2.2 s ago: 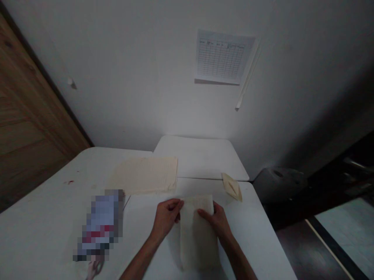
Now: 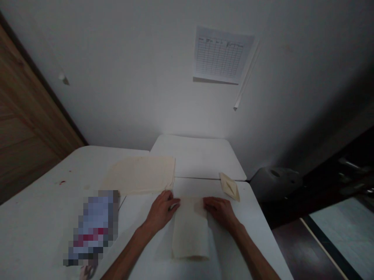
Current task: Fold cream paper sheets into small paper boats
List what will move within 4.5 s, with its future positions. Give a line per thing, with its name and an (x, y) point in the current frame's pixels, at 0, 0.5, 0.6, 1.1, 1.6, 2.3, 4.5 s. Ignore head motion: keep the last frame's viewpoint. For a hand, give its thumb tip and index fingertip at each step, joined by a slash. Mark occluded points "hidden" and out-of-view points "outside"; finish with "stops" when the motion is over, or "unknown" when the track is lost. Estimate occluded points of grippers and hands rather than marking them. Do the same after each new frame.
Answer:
cream paper sheet: (191, 228) (191, 229) (191, 229) (191, 227) (192, 227) (192, 227) (190, 220)
left hand: (179, 205)/(180, 202) (177, 227)/(181, 201) (176, 230)/(181, 201) (179, 224)/(183, 217) (173, 256)/(182, 221) (171, 258)/(182, 221) (191, 264)/(202, 249)
right hand: (207, 207)/(202, 204) (207, 237)/(204, 207) (208, 242)/(204, 207) (207, 237)/(204, 215) (210, 250)/(205, 217) (213, 257)/(204, 208) (205, 221)/(204, 202)

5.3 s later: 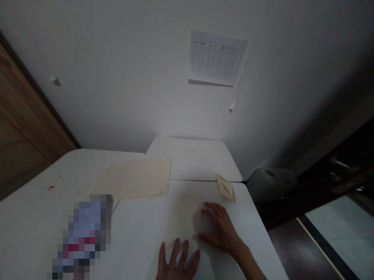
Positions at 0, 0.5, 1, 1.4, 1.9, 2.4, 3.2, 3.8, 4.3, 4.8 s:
right hand: (200, 238)/(201, 212) (201, 218)/(204, 202) (203, 193)/(207, 191) (203, 191)/(204, 192) (198, 205)/(197, 200) (198, 206)/(195, 202) (196, 235)/(198, 201) (196, 235)/(198, 201) (196, 235)/(199, 197) (199, 223)/(201, 196)

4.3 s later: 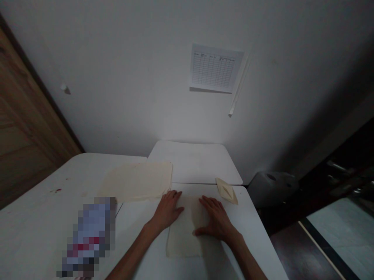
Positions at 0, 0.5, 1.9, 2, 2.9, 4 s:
cream paper sheet: (186, 226) (186, 226) (191, 228) (193, 227) (195, 228) (190, 215)
left hand: (181, 206)/(182, 193) (178, 204)/(180, 203) (188, 252)/(192, 219) (189, 253)/(194, 221) (190, 242)/(196, 238) (184, 206)/(183, 214)
right hand: (198, 237)/(200, 200) (200, 226)/(202, 198) (207, 213)/(203, 213) (207, 213)/(203, 212) (199, 216)/(198, 214) (197, 211)/(196, 214)

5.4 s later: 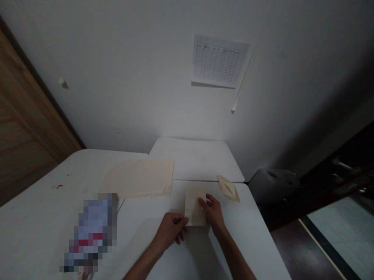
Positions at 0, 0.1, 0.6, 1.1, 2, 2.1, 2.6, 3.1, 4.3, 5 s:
cream paper sheet: (195, 206) (194, 205) (193, 203) (192, 205) (192, 204) (192, 204) (189, 206) stops
left hand: (192, 216)/(188, 229) (191, 215)/(188, 227) (187, 215)/(185, 228) (189, 217)/(183, 232) (188, 216)/(182, 231) (188, 217)/(182, 232) (182, 220)/(179, 231) (179, 220)/(178, 231) (176, 222)/(175, 221) (168, 244)/(187, 228)
right hand: (199, 199)/(200, 196) (197, 204)/(199, 198) (196, 212)/(199, 200) (195, 212)/(199, 200) (194, 212)/(198, 201) (194, 213)/(199, 201) (195, 216)/(200, 194) (195, 216)/(194, 219) (192, 219)/(191, 220) (192, 219)/(191, 221)

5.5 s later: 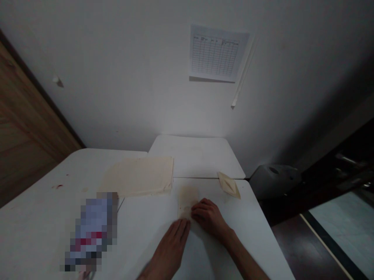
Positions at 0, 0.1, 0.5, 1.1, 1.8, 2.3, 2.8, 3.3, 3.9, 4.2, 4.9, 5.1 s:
left hand: (173, 246)/(190, 225) (176, 245)/(192, 225) (186, 245)/(197, 224) (187, 244)/(196, 222) (188, 240)/(195, 221) (189, 241)/(198, 223) (189, 241)/(198, 223) (184, 220)/(189, 219) (190, 216)/(194, 217) (191, 219)/(196, 219) stops
right hand: (192, 216)/(191, 217) (192, 216)/(191, 217) (201, 213)/(198, 215) (202, 225)/(200, 227) (204, 225)/(200, 225) (203, 214)/(198, 211) (201, 195)/(198, 190) (204, 210)/(200, 205) (203, 212)/(203, 211) (205, 210)/(203, 208) stops

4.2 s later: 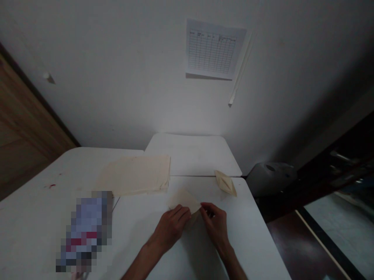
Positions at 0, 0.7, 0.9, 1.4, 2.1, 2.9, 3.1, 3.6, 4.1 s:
left hand: (187, 217)/(192, 217) (185, 217)/(191, 217) (185, 219)/(191, 218) (188, 223)/(192, 219) (186, 219)/(191, 217) (184, 231)/(189, 218) (185, 232)/(188, 218) (185, 235)/(195, 217) (193, 236)/(198, 218)
right hand: (201, 208)/(199, 206) (201, 209)/(199, 208) (203, 206)/(199, 207) (201, 204)/(202, 204) (198, 208)/(200, 206) (198, 215)/(196, 209) (198, 215)/(196, 205) (200, 210)/(196, 205) (195, 212)/(197, 205)

